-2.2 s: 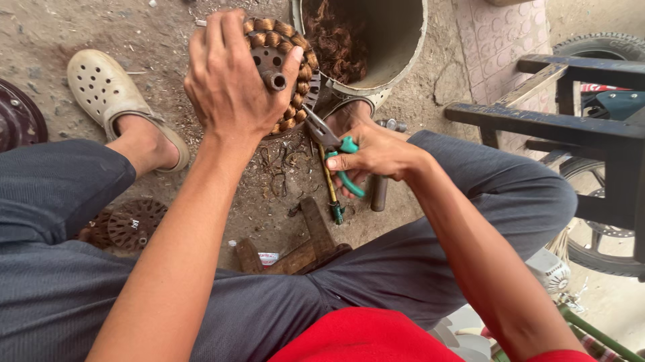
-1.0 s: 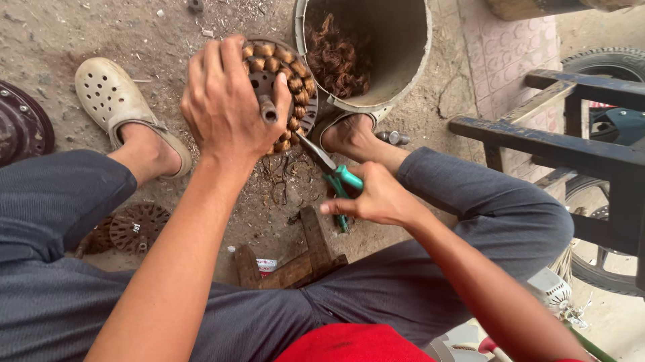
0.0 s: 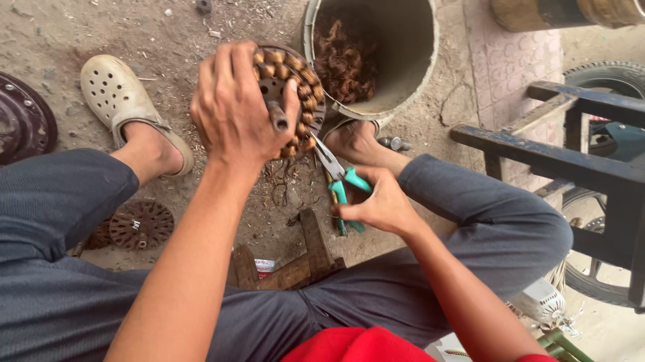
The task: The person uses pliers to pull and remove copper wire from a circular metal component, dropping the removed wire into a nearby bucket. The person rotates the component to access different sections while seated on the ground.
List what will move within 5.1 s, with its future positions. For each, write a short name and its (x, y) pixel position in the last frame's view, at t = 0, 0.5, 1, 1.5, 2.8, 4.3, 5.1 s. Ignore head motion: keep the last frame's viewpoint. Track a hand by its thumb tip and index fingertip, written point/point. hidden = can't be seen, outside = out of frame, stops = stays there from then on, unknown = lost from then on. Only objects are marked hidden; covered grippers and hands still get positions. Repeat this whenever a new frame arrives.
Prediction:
pliers with teal handles: (340, 177) (344, 162) (333, 183) (342, 169) (358, 155) (340, 164) (341, 157)
right hand: (338, 211)/(340, 192) (348, 171)/(345, 156) (338, 200)/(316, 202) (344, 181)/(351, 163) (343, 216)/(345, 147) (356, 193)/(356, 145) (353, 163)/(350, 143)

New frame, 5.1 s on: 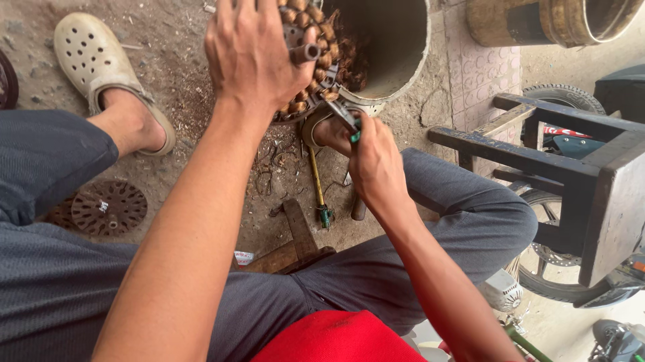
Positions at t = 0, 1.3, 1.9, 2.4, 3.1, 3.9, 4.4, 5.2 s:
pliers with teal handles: (352, 126) (348, 147) (368, 115) (363, 105) (361, 109) (373, 94) (353, 112) (420, 85)
small copper wire coil: (329, 96) (326, 103) (324, 97) (327, 95) (329, 85) (324, 86) (318, 87) (433, 30)
left hand: (306, 23)/outside (310, 28)/outside (308, 18)/outside (305, 24)/outside (318, 17)/outside (306, 17)/outside stops
right hand: (364, 133)/(362, 112) (333, 172)/(341, 146) (381, 132)/(386, 93) (369, 118)/(378, 94) (367, 141)/(370, 140) (373, 104)/(387, 81) (367, 128)/(366, 115) (411, 122)/(425, 78)

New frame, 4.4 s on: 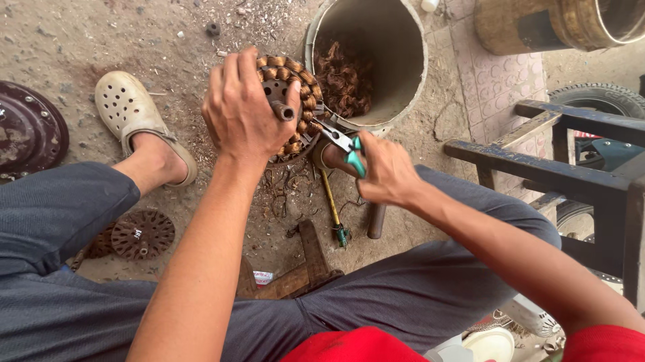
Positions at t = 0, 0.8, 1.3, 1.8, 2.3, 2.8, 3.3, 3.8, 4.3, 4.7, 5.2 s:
pliers with teal handles: (349, 147) (410, 118) (395, 199) (311, 203) (300, 187) (297, 192) (310, 207) (325, 172) (314, 184) (303, 197) (319, 169)
small copper wire coil: (314, 126) (420, 66) hidden hidden hidden hidden hidden hidden hidden hidden hidden
left hand: (290, 77)/(251, 53) (290, 77)/(248, 50) (295, 86)/(258, 52) (305, 104)/(267, 45) (301, 108)/(278, 52) (303, 99)/(276, 55) (296, 95)/(270, 57) (300, 103)/(265, 44) (295, 79)/(266, 45) (295, 85)/(267, 48) (281, 83)/(267, 43)
right hand: (362, 162)/(362, 148) (405, 154)/(415, 112) (387, 227)/(381, 197) (305, 225)/(307, 192) (293, 188)/(299, 170) (286, 191)/(284, 206) (317, 245)/(294, 226) (335, 190)/(336, 169) (314, 203)/(320, 187) (296, 234)/(285, 220) (326, 184)/(334, 170)

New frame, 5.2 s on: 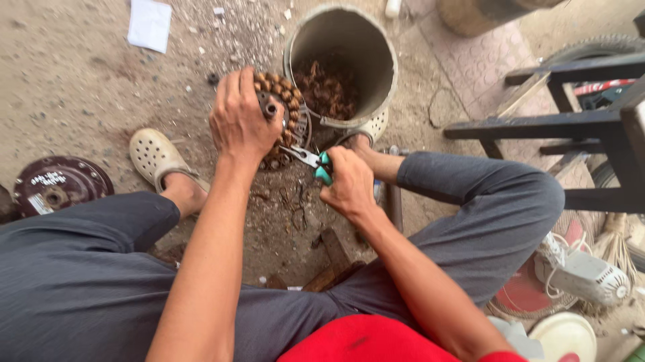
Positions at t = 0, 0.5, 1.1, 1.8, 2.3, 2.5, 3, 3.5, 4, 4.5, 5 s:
round motor stator with copper coils: (266, 116) (259, 116) (255, 107) (255, 63) (235, 59) (238, 63) (223, 46) (220, 58) (208, 83) (240, 51) (231, 45)
pliers with teal handles: (316, 163) (323, 208) (352, 239) (320, 193) (336, 185) (340, 184) (306, 205) (299, 210) (298, 253) (330, 184) (331, 144)
frayed copper wire bundle: hidden hidden (219, 126) (245, 113) (251, 130) (256, 137) (239, 129) (265, 128) (255, 172) (277, 121) (293, 102)
left hand: (267, 97)/(248, 69) (260, 93)/(245, 79) (222, 65)/(245, 79) (194, 27)/(229, 7) (188, 35)/outside (190, 41)/outside (153, 29)/outside (161, 37)/outside (150, 75)/outside (215, 36)/outside (219, 30)/outside
right hand: (325, 175)/(329, 160) (328, 232)/(323, 223) (343, 263)/(326, 231) (309, 225)/(310, 202) (324, 208)/(337, 169) (326, 210)/(341, 207) (284, 235)/(262, 203) (299, 246)/(272, 230) (336, 346)/(268, 282) (336, 230)/(309, 196) (334, 170)/(329, 129)

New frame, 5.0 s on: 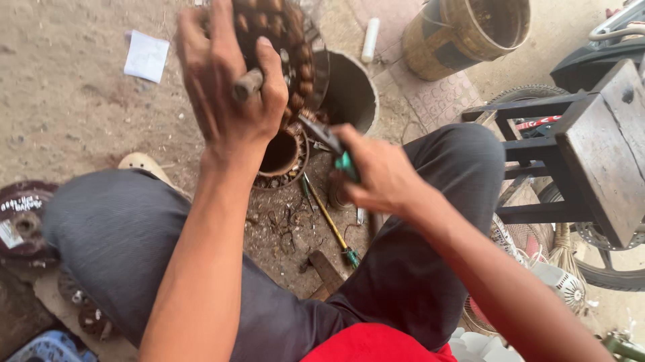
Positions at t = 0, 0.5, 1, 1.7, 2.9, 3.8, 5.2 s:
round motor stator with copper coils: (264, 62) (268, 146) (280, 148) (276, 149) (277, 115) (264, 107) (266, 152)
pliers with teal handles: (338, 153) (317, 209) (322, 213) (335, 209) hidden hidden (318, 185)
frayed copper wire bundle: (304, 117) (286, 174) (299, 181) hidden (276, 178) (266, 173) (293, 179)
left hand: (257, 50)/(231, 10) (273, 118)/(256, 109) (301, 127)/(267, 100) (302, 139)/(262, 101) (242, 99)/(246, 59) (217, 113)/(217, 67) (297, 142)/(252, 104)
right hand: (340, 176)/(336, 139) (339, 232)/(289, 223) (340, 240)/(325, 207) (344, 241)/(325, 222) (333, 158)/(333, 141) (336, 177)/(332, 159) (331, 201)/(332, 166)

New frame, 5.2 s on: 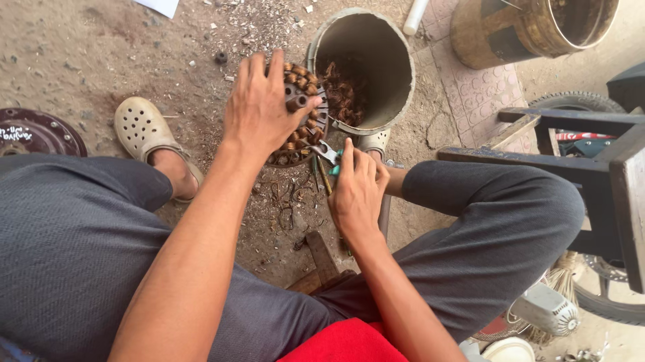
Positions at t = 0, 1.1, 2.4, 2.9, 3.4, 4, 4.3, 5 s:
round motor stator with copper coils: (282, 113) (282, 114) (290, 98) (289, 111) (287, 112) (290, 108) (290, 112) (289, 115)
pliers with teal handles: (333, 160) (330, 169) (337, 167) (385, 131) (358, 193) (323, 186) (321, 182) (322, 176)
frayed copper wire bundle: (306, 148) (306, 133) (322, 133) (392, 90) hidden hidden hidden hidden
left hand: (319, 108)/(276, 53) (308, 93)/(280, 61) (320, 79)/(287, 52) (318, 89)/(286, 61) (315, 92)/(290, 56) (324, 101)/(297, 55) (324, 101)/(298, 58) (313, 89)/(293, 64)
right hand: (343, 179)/(352, 141) (317, 177)/(341, 194) (333, 184)/(339, 186) (373, 148)/(373, 150) (354, 215)/(342, 202) (317, 200)/(319, 204) (317, 195)/(324, 196) (319, 187)/(328, 190)

